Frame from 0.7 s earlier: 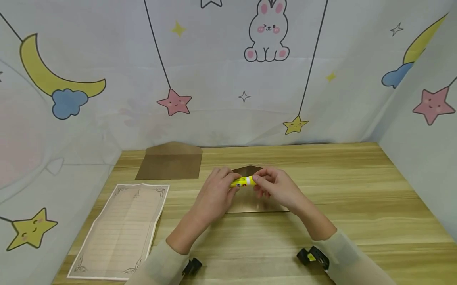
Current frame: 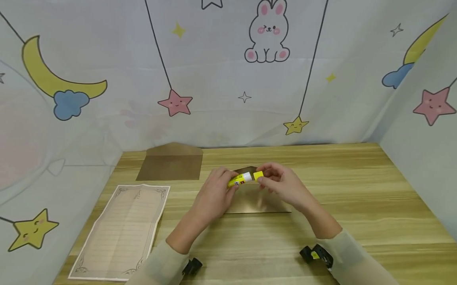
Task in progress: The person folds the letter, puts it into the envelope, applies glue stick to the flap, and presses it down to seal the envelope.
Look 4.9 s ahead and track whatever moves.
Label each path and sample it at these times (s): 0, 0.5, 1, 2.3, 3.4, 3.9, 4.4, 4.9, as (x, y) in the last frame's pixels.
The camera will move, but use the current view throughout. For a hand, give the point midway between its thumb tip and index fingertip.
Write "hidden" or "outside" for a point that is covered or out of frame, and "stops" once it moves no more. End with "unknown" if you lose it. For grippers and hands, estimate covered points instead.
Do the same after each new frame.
yellow glue stick cap: (258, 175) (285, 165) (316, 165) hidden (327, 171) stops
right hand: (253, 174) (278, 164) (307, 163) (288, 162) (240, 183) stops

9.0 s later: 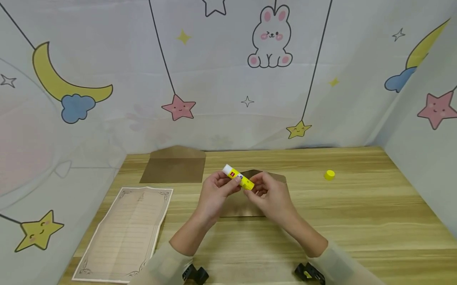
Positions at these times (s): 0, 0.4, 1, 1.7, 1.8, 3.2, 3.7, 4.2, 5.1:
yellow glue stick: (239, 177) (238, 178) (239, 176) (248, 169) (253, 167) (273, 179) (269, 182) (262, 185) (255, 187)
left hand: (234, 176) (235, 176) (234, 176) (238, 175) (236, 175) (230, 195) (231, 198) (232, 199) unknown
right hand: (244, 187) (244, 185) (243, 185) (251, 174) (255, 171) (269, 176) (262, 178) (253, 181) (247, 183)

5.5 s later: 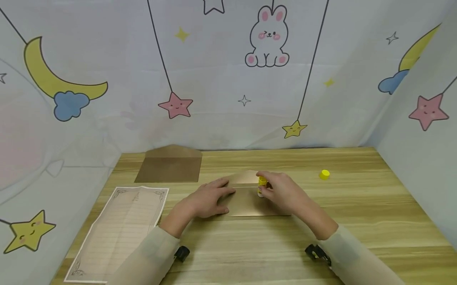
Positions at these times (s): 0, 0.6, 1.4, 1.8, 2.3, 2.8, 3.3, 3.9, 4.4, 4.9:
yellow glue stick: (262, 185) (242, 186) (261, 184) (247, 185) (248, 185) (264, 182) (266, 176) (262, 164) (248, 162) (243, 164)
left hand: (229, 198) (228, 198) (228, 198) (228, 198) (228, 198) (229, 198) (229, 198) (229, 169) (239, 162) (240, 162)
right hand: (253, 181) (235, 182) (253, 180) (238, 182) (240, 182) (256, 178) (261, 171) (264, 162) (253, 166) (248, 168)

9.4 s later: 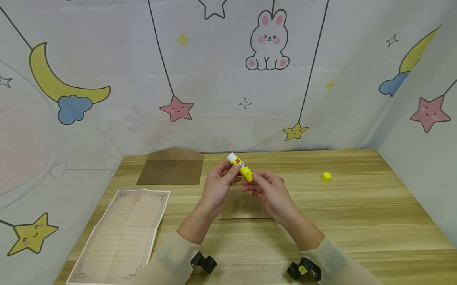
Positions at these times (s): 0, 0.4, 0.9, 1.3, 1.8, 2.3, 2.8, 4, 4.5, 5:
yellow glue stick: (241, 167) (241, 167) (236, 166) (230, 168) (228, 170) (232, 174) (233, 175) (239, 180) stops
yellow glue stick cap: (326, 177) (326, 177) (326, 177) (326, 177) (326, 177) (325, 175) (288, 165) (254, 176) stops
left hand: (236, 162) (237, 163) (233, 161) (230, 162) (230, 168) (232, 174) (232, 175) (238, 180) stops
right hand: (246, 173) (245, 176) (260, 168) (291, 160) (315, 169) (315, 174) (284, 165) (250, 176) (248, 176) (246, 178)

